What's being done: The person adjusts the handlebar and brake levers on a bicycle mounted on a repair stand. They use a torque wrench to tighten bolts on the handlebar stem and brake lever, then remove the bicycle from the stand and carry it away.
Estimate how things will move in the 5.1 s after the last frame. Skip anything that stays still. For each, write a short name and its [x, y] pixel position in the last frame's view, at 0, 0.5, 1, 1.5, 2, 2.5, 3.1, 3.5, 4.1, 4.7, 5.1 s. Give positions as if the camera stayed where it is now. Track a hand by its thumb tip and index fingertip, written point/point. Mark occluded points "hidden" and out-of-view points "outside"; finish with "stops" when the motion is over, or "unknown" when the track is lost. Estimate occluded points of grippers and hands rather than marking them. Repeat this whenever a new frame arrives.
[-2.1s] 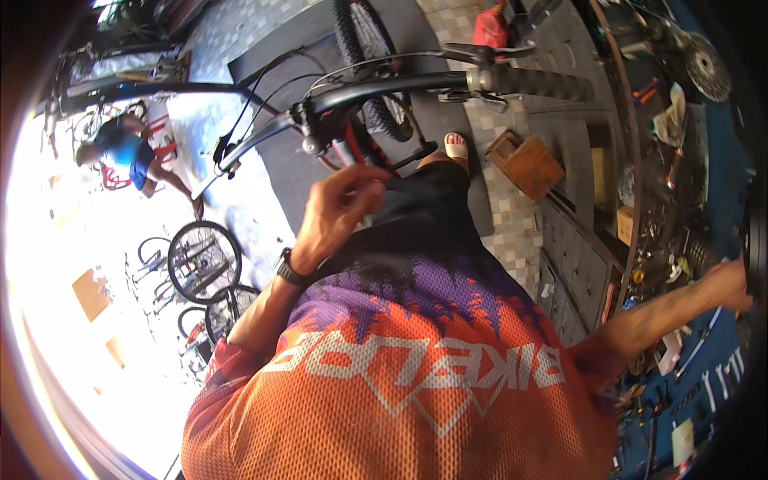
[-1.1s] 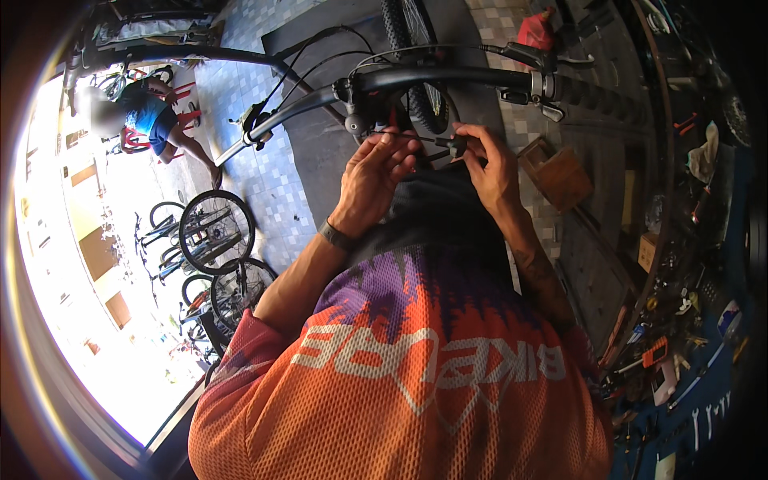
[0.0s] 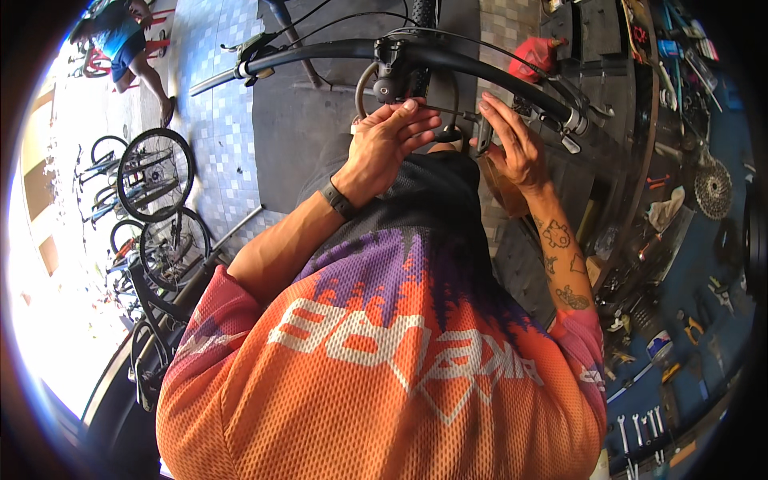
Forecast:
dark green T-handle hex key: [478, 122] [484, 120] [331, 143] [348, 98] [355, 91] [353, 90] [366, 96] [384, 97] [381, 95] [362, 96] [320, 116]
left hand: [409, 103]/[420, 105] [422, 102]/[439, 112] [350, 141]/[360, 141] [338, 96]/[357, 94] [351, 105]/[361, 91] [341, 102]/[357, 98] [349, 107]/[371, 92] [355, 91]/[367, 104] [362, 87]/[379, 113] [352, 109]/[359, 93] [311, 123]/[327, 125]
right hand: [475, 138]/[481, 105] [503, 99]/[487, 126] [399, 129]/[395, 135] [412, 100]/[405, 94] [417, 96]/[408, 91] [418, 96]/[408, 92] [432, 103]/[420, 93] [447, 97]/[437, 87] [447, 91]/[435, 84] [423, 104]/[412, 93] [368, 160]/[366, 153]

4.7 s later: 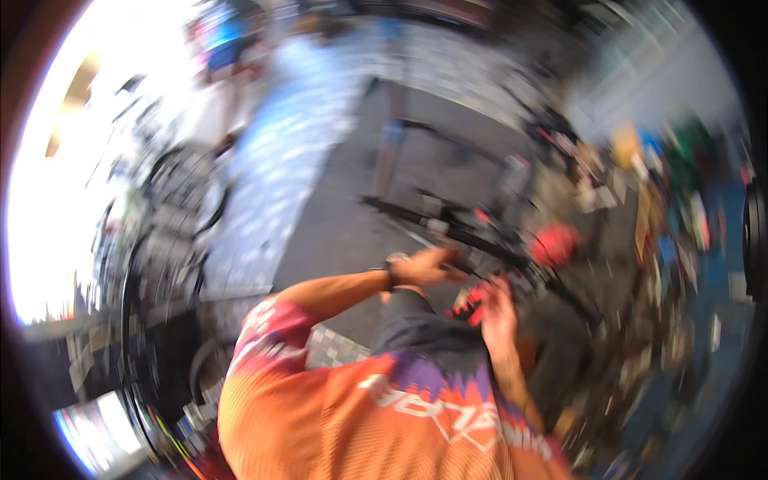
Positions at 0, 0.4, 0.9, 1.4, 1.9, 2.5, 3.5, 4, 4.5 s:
black and red mountain bike: [510, 258] [510, 258] [519, 277] [524, 283] [535, 295] [524, 266] [587, 308] stops
dark green T-handle hex key: [462, 266] [443, 277] [596, 402] hidden hidden hidden hidden hidden hidden
blue T-handle torque wrench: hidden hidden hidden hidden hidden hidden [577, 353] [602, 348] [619, 370]
small blue bit holder cap: hidden hidden hidden hidden hidden hidden hidden [585, 370] [604, 393]
left hand: [456, 277]/[458, 261] [443, 283]/[441, 284] [517, 274]/[532, 249] [530, 272]/[540, 249] [561, 277]/[571, 257] [525, 242]/[541, 233] [588, 347]/[587, 346] [614, 345]/[613, 341] [610, 390]/[611, 384]
right hand: [503, 289]/[495, 277] [461, 321]/[457, 314] [593, 403]/[591, 404] outside outside outside [562, 396]/[550, 385] [584, 375]/[582, 369] [599, 395]/[609, 392]

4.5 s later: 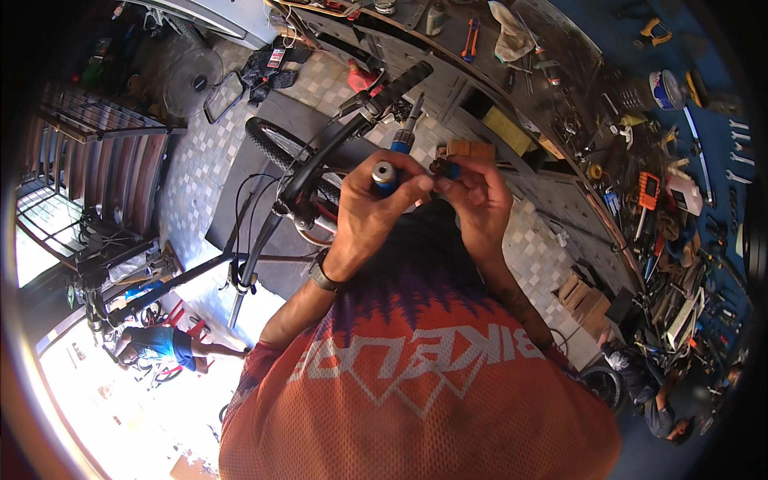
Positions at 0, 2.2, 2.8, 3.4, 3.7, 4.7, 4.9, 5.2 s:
blue T-handle torque wrench: [391, 162] [400, 192] [407, 187] stops
small blue bit holder cap: [446, 169] [427, 212] [431, 208] stops
left hand: [423, 180]/[417, 174] [415, 210]/[415, 206] [420, 204]/[420, 201] stops
right hand: [443, 182]/[453, 156] [425, 223]/[425, 218] [432, 217]/[431, 214] [434, 216]/[431, 212] [435, 214]/[432, 211] [436, 217]/[434, 213] stops

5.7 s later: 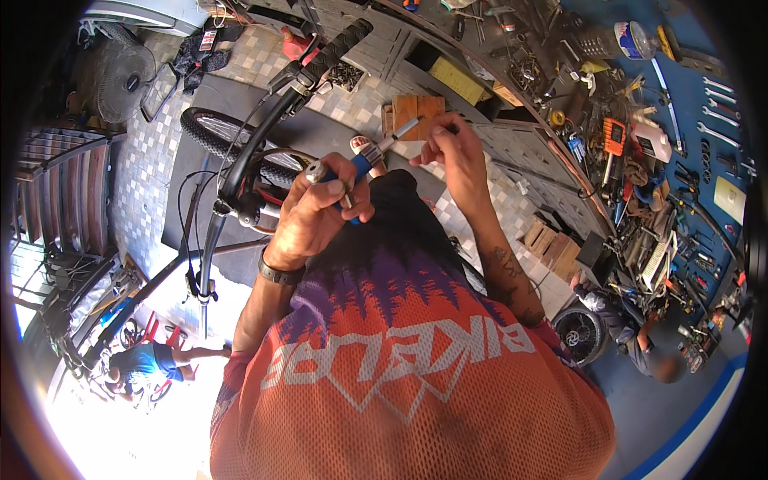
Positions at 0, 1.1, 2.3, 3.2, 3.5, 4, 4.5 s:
blue T-handle torque wrench: [348, 170] [325, 230] [290, 200] [324, 187] [333, 190] [326, 188] [382, 118]
left hand: [335, 186]/[345, 186] [350, 224]/[349, 230] [285, 205]/[294, 209] [332, 183]/[338, 185] [345, 190]/[350, 190] [336, 180]/[344, 181] [398, 132]/[397, 126]
right hand: [432, 136]/[425, 145] [434, 220]/[421, 227] [413, 193]/[400, 180] [389, 194]/[378, 188] [371, 205]/[374, 198] [365, 210]/[371, 204] [442, 142]/[422, 150]

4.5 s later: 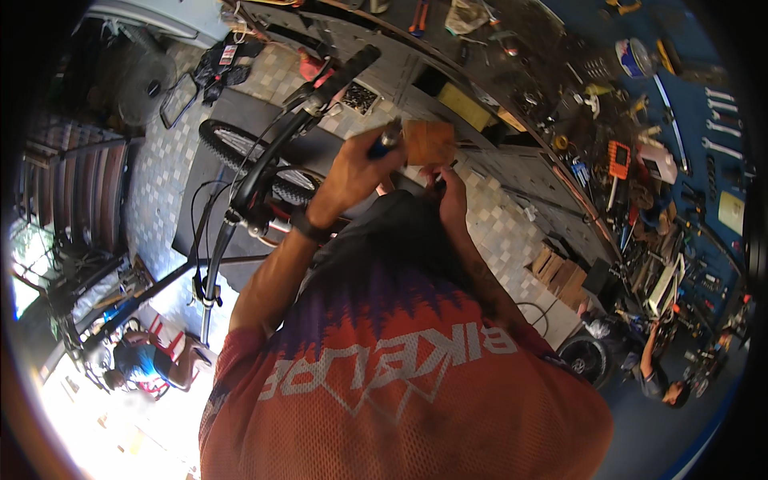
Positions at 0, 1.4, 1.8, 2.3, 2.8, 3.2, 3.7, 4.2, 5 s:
black and red mountain bike: [258, 198] [258, 198] [258, 198] [258, 198] [258, 198] [258, 198] [256, 253] stops
blue T-handle torque wrench: [384, 142] [394, 130] [367, 147] [329, 177] [298, 223] [339, 216] [292, 261] [289, 259] [285, 260]
left hand: [398, 155]/[399, 149] [381, 116]/[411, 107] [355, 138]/[384, 122] [319, 175]/[350, 146] [296, 231]/[307, 198] [306, 276]/[295, 239] [267, 285]/[223, 262] [273, 286]/[226, 263] [273, 287]/[226, 264]
right hand: [445, 166]/[425, 173] [444, 107]/[439, 104] [417, 120]/[409, 118] [395, 116]/[397, 123] [442, 33]/[451, 21] [334, 234]/[330, 225] [292, 268]/[278, 256] [296, 262]/[274, 259] [286, 278]/[275, 261]

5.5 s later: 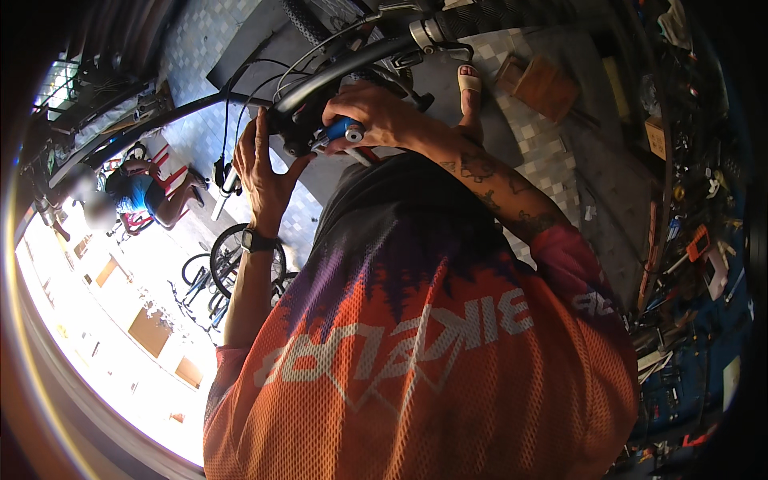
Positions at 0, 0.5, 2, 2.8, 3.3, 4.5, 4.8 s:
black and red mountain bike: [306, 110] [303, 107] [343, 74] stops
blue T-handle torque wrench: [340, 130] [337, 128] [450, 105] [258, 51] [276, 40] [276, 50] [286, 36]
dark green T-handle hex key: hidden hidden hidden hidden [644, 107] [577, 38] [531, 91]
left hand: [312, 155]/[261, 109] [312, 155]/[260, 108] [387, 69]/[479, 86] [225, 56]/[281, 10] [247, 28]/outside [287, 31]/[344, 39] [331, 36]/[352, 34]

